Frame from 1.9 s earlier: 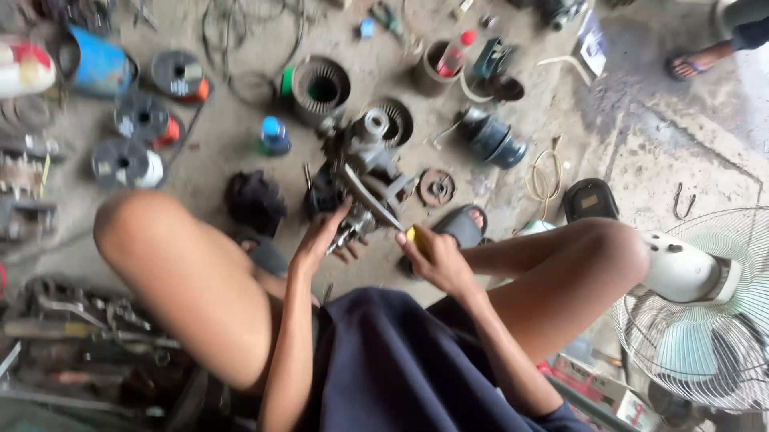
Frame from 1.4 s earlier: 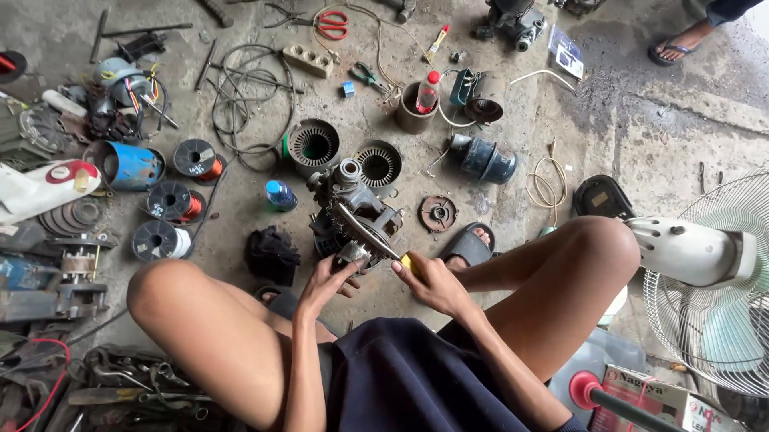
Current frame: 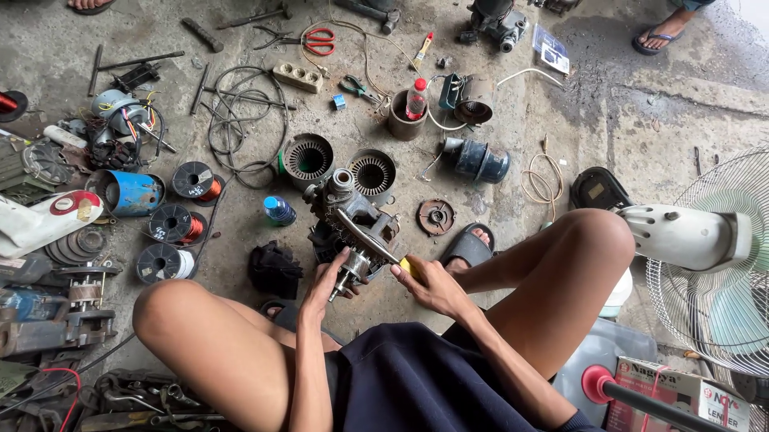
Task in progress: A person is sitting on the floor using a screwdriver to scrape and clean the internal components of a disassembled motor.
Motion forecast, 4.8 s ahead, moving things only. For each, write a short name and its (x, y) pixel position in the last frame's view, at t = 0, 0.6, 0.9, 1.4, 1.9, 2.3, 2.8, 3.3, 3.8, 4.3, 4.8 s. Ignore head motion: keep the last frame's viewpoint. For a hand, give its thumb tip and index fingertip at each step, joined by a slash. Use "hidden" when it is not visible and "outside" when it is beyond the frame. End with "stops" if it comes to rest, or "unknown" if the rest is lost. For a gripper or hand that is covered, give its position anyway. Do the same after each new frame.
wire brush with yellow handle: (381, 248) (381, 247) (381, 246) (386, 245) (392, 237) (398, 227) (401, 228) (398, 230) (388, 247) (386, 263) (394, 274)
left hand: (348, 244)/(356, 270) (340, 258)/(353, 265) (331, 257)/(337, 266) (376, 278)/(359, 258) (382, 294)/(379, 275) (359, 257)/(347, 238) (367, 257)/(361, 265) (362, 255)/(365, 261) (376, 267)/(350, 251) (373, 272)/(364, 263) (368, 274)/(360, 263)
right hand: (395, 269)/(406, 280) (394, 267)/(407, 278) (395, 267)/(408, 278) (398, 266)/(409, 275) (406, 260)/(418, 270) (412, 247)/(423, 264) (414, 246)/(424, 262) (409, 248)/(417, 262) (402, 272)/(416, 277) (403, 287)/(423, 286) (408, 297)/(427, 296)

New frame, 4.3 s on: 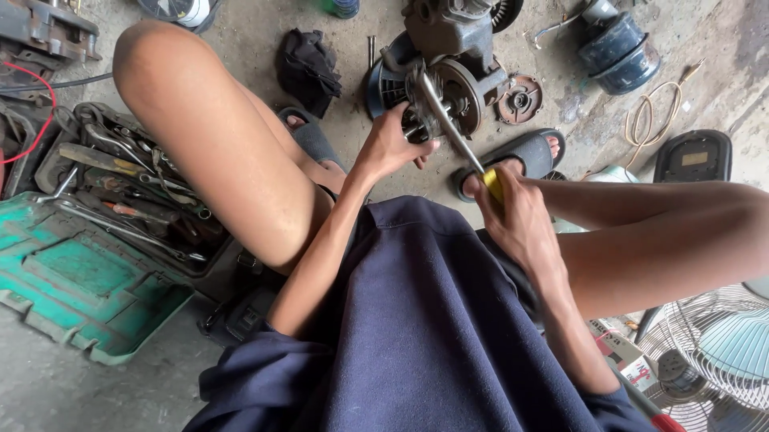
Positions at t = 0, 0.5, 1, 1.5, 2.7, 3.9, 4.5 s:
wire brush with yellow handle: (461, 144) (458, 161) (444, 129) (438, 92) (432, 113) (438, 113) (445, 118)
right hand: (468, 183)/(485, 192) (462, 194)/(479, 203) (443, 165)/(461, 173) (434, 130)/(457, 132) (432, 153)/(456, 167) (434, 153)/(454, 176) (449, 158)/(468, 177)

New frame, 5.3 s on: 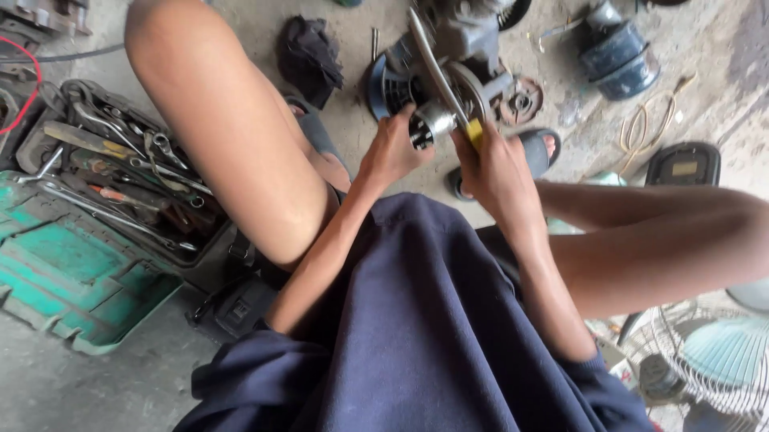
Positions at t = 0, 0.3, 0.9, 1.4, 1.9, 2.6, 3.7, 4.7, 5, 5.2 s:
wire brush with yellow handle: (451, 96) (438, 86) (448, 112) (464, 100) (493, 125) (452, 82) (447, 75) (463, 130) (467, 145) (456, 77)
left hand: (428, 145)/(420, 121) (430, 139)/(422, 110) (427, 144)/(419, 127) (447, 147)/(422, 110) (433, 101)/(429, 124) (421, 135)/(401, 102) (426, 139)/(413, 112) (420, 129)/(411, 93) (416, 127)/(408, 81) (409, 125)/(412, 103)
right hand: (450, 135)/(471, 148) (434, 127)/(459, 123) (454, 156)/(470, 168) (462, 139)/(468, 160) (490, 158)/(500, 184) (458, 115)/(466, 132) (449, 103)/(466, 120) (461, 169)/(472, 176) (475, 188)/(475, 178) (455, 108)/(466, 122)

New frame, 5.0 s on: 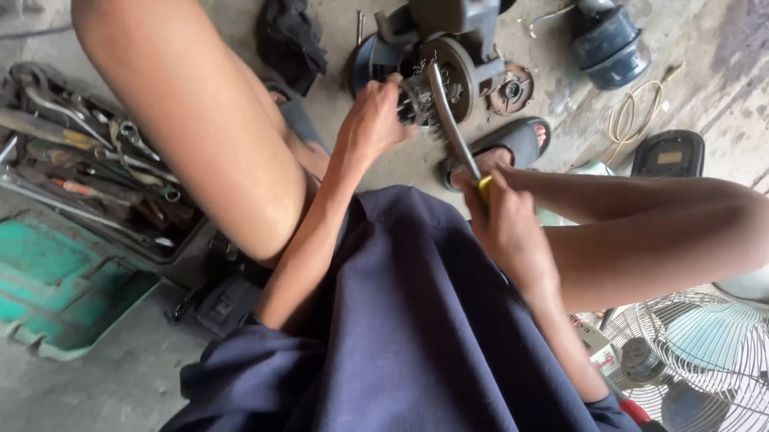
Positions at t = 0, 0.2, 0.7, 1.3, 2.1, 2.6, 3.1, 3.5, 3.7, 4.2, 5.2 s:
wire brush with yellow handle: (459, 146) (446, 77) (445, 123) (433, 94) (438, 78) (438, 63) (473, 129) (459, 150) (457, 119) (445, 156) (446, 162)
left hand: (407, 126)/(396, 79) (399, 125)/(401, 102) (405, 133)/(390, 87) (417, 133)/(391, 82) (405, 133)/(398, 105) (406, 134)/(387, 105) (413, 138)/(389, 79) (406, 123)/(391, 83) (411, 130)/(388, 82) (406, 128)/(398, 92) (401, 129)/(392, 86)
right hand: (468, 191)/(469, 180) (446, 108)/(457, 122) (458, 168)/(478, 175) (434, 132)/(447, 146) (436, 111)/(453, 121) (444, 108)/(467, 117) (468, 177)/(472, 169) (457, 189)/(465, 184) (450, 162)/(455, 167) (442, 187)/(453, 201) (447, 197)/(455, 205)

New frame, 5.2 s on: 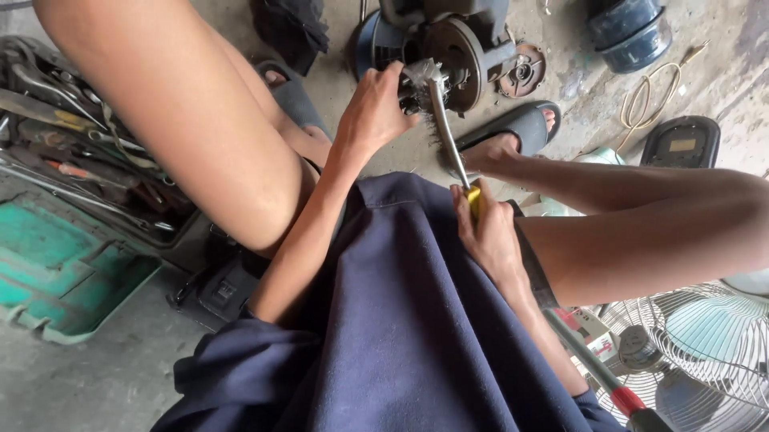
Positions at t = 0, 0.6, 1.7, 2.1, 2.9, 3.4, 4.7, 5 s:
wire brush with yellow handle: (454, 156) (452, 159) (446, 138) (463, 139) (495, 152) (461, 147) (489, 98) (477, 115)
left hand: (409, 119)/(400, 73) (410, 123)/(401, 92) (415, 121)/(396, 99) (413, 125)/(401, 107) (432, 110)/(405, 92) (414, 120)/(400, 88) (435, 100)/(411, 73) (428, 85)/(410, 77)
right hand: (454, 193)/(462, 200) (448, 196)/(456, 205) (441, 175)/(454, 167) (462, 177)/(468, 190) (487, 184)/(486, 194) (463, 182)/(472, 188) (484, 137)/(491, 156) (479, 155)/(488, 171)

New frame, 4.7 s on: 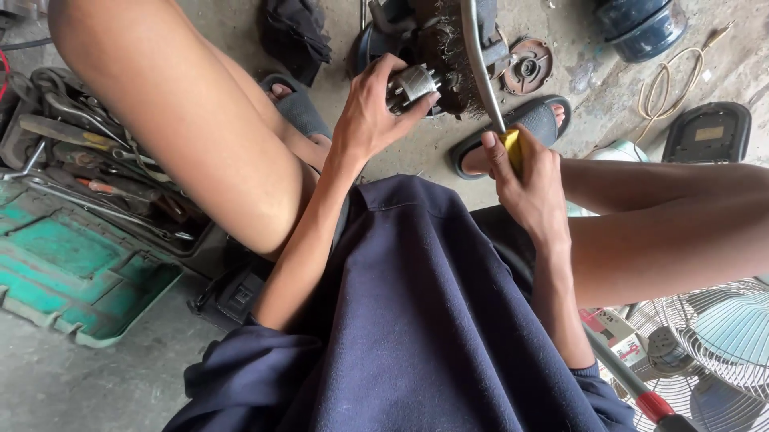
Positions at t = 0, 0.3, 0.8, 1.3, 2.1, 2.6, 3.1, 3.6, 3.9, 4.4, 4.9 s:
wire brush with yellow handle: (488, 96) (476, 114) (474, 147) (435, 110) (462, 82) (458, 96) (594, 54) (545, 68) (551, 63) (544, 72) (526, 59)
pump housing with motor rotor and shaft: (447, 36) (448, 36) (445, 31) (440, 45) (482, 29) (438, 58) (438, 58) (438, 58) (438, 58) (424, 76) (455, 62)
left hand: (434, 99)/(408, 73) (426, 85)/(407, 77) (416, 113)/(391, 70) (411, 133)/(400, 89) (427, 93)/(403, 99) (368, 54)/(350, 83) (283, 5)/outside outside outside (328, 101)/(298, 120) (364, 134)/(346, 117)
right hand: (483, 137)/(492, 155) (479, 156)/(489, 171) (482, 185)/(501, 215) (449, 173)/(454, 175) (470, 123)/(485, 137) (482, 195)/(502, 180) (581, 119)/(580, 145) (540, 116)/(536, 134) (541, 108)/(539, 127) (539, 119)/(537, 129) (522, 112)/(527, 128)

